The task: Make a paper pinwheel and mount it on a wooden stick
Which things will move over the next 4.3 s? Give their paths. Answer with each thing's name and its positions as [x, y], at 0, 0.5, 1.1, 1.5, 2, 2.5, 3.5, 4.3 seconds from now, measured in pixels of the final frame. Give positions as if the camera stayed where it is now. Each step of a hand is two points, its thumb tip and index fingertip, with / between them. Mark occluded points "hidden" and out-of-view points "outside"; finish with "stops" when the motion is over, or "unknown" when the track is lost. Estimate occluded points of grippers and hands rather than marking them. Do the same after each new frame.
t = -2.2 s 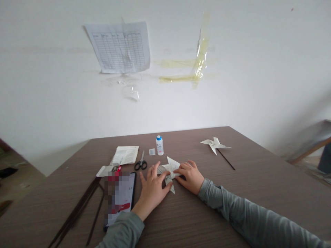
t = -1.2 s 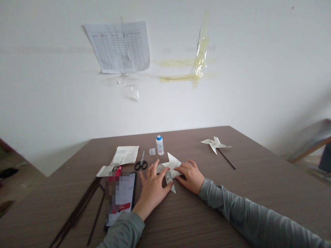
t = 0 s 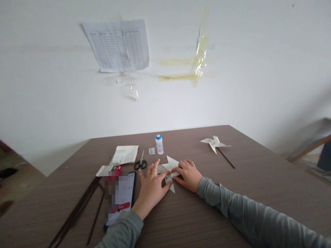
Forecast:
left hand: [166, 181]/[170, 173] [165, 181]/[167, 167] [163, 181]/[166, 167] [160, 178]/[164, 166] [164, 176]/[166, 167] [167, 179]/[169, 171] [166, 180]/[170, 171] [163, 180]/[164, 168]
right hand: [173, 177]/[170, 173] [174, 177]/[170, 172] [179, 166]/[172, 164] [177, 170]/[174, 173] [179, 174]/[174, 172] [178, 173]/[171, 170] [178, 174]/[172, 173] [175, 159]/[170, 157]

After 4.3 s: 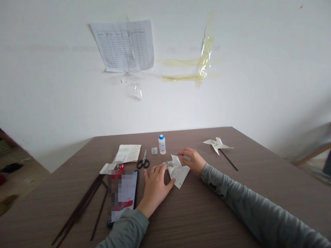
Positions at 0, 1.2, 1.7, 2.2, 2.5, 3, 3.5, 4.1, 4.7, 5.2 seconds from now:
glue bottle with blue top: [162, 144] [162, 145] [177, 143] [183, 146] [185, 147] [188, 147] [185, 152] [181, 157] stops
left hand: [168, 179]/[169, 167] [167, 180]/[167, 171] [168, 180]/[168, 170] [168, 179]/[170, 169] [169, 180]/[173, 170] [170, 181]/[173, 173] stops
right hand: [180, 158]/[174, 157] [168, 150]/[156, 146] [182, 149]/[171, 144] [188, 151]/[178, 148] [189, 151]/[179, 148] [191, 150]/[184, 142] unknown

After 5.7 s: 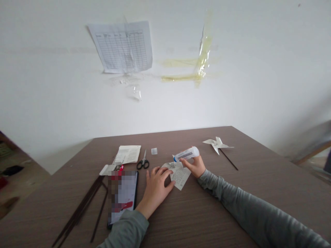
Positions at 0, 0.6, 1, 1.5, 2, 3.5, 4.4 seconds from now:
partly folded paper pinwheel: [176, 172] [176, 171] [176, 171] [176, 171] [175, 171] [167, 172] [171, 172]
glue bottle with blue top: [186, 154] [189, 155] [187, 150] [186, 148] [185, 149] hidden [161, 145]
left hand: [171, 182]/[174, 174] [170, 182]/[173, 174] [169, 182]/[173, 173] [167, 179]/[172, 174] [166, 180]/[172, 171] [156, 180]/[162, 173] [163, 182]/[166, 174]
right hand: [177, 158]/[180, 158] [180, 156]/[180, 147] [190, 154]/[182, 143] [189, 151]/[181, 147] [185, 153]/[188, 152] unknown

